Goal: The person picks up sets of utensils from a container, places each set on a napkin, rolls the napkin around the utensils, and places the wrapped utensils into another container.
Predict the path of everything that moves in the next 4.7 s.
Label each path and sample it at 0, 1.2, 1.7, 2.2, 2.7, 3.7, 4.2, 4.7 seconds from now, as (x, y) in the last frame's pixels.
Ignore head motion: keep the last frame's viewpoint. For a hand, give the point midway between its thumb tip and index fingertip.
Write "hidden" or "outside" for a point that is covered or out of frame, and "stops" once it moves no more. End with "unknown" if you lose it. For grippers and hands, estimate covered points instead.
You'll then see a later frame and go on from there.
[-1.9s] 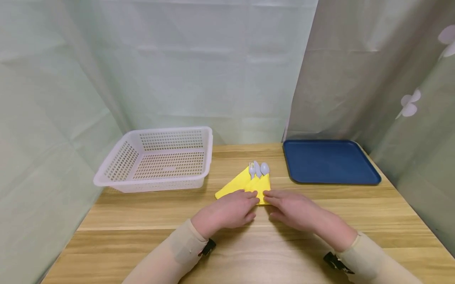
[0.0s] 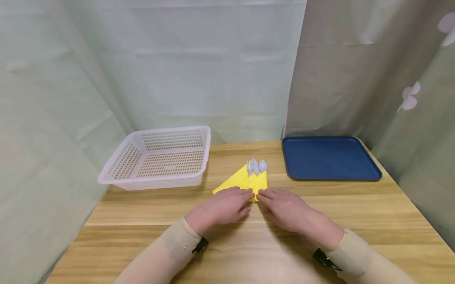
left hand: (245, 203) (228, 194) (216, 190) (213, 193) (214, 195) (217, 192) stops

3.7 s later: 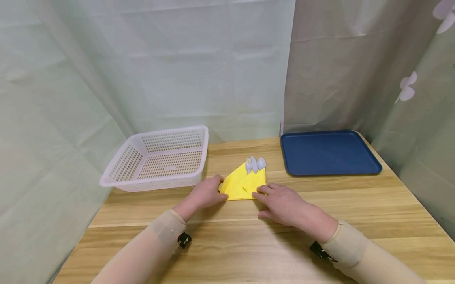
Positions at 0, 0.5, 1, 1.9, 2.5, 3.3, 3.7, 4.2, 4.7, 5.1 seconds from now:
yellow napkin: (247, 184) (246, 184) (246, 184) (246, 183) (248, 181) (253, 180) stops
left hand: (217, 191) (219, 189) (218, 192) (225, 191) (232, 186) (239, 185) stops

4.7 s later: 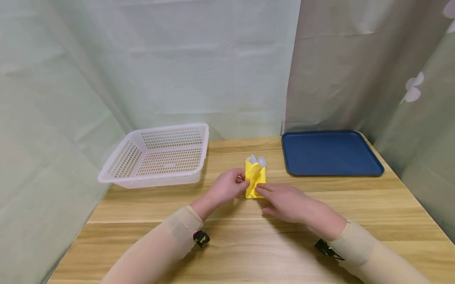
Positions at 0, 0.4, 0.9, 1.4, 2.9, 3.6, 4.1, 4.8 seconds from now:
left hand: (240, 184) (241, 184) (245, 186) (248, 187) (251, 195) (250, 196) (245, 197) (244, 196)
right hand: (252, 201) (255, 206) (254, 207) (254, 208) (269, 197) (260, 203) stops

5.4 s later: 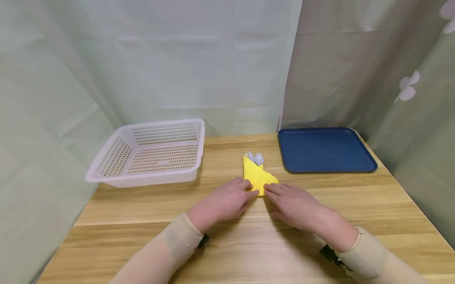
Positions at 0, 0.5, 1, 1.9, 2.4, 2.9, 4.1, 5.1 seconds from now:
left hand: (246, 198) (244, 197) (247, 198) (250, 198) (249, 199) (249, 200) (247, 194) (239, 184)
right hand: (261, 203) (257, 202) (263, 187) (266, 183) (267, 184) (270, 178) (265, 195) (262, 199)

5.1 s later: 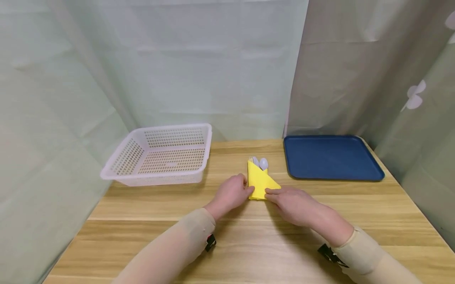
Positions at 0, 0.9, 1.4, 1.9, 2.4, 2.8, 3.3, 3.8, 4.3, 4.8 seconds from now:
yellow napkin: (260, 181) (261, 181) (262, 180) (262, 179) (262, 177) (262, 175) (258, 168) (253, 163) (251, 161) (250, 160)
plastic fork, knife and spoon set: (259, 163) (261, 163) (262, 162) (263, 161) (264, 159) (264, 155) (258, 146) (251, 140) (248, 138) (247, 136)
left hand: (241, 188) (247, 187) (249, 186) (252, 187) (252, 185) (254, 183) (251, 176) (247, 171) (247, 169) (246, 167)
right hand: (262, 202) (264, 202) (264, 202) (262, 204) (262, 203) (262, 201) (258, 191) (255, 180) (258, 176) (258, 173)

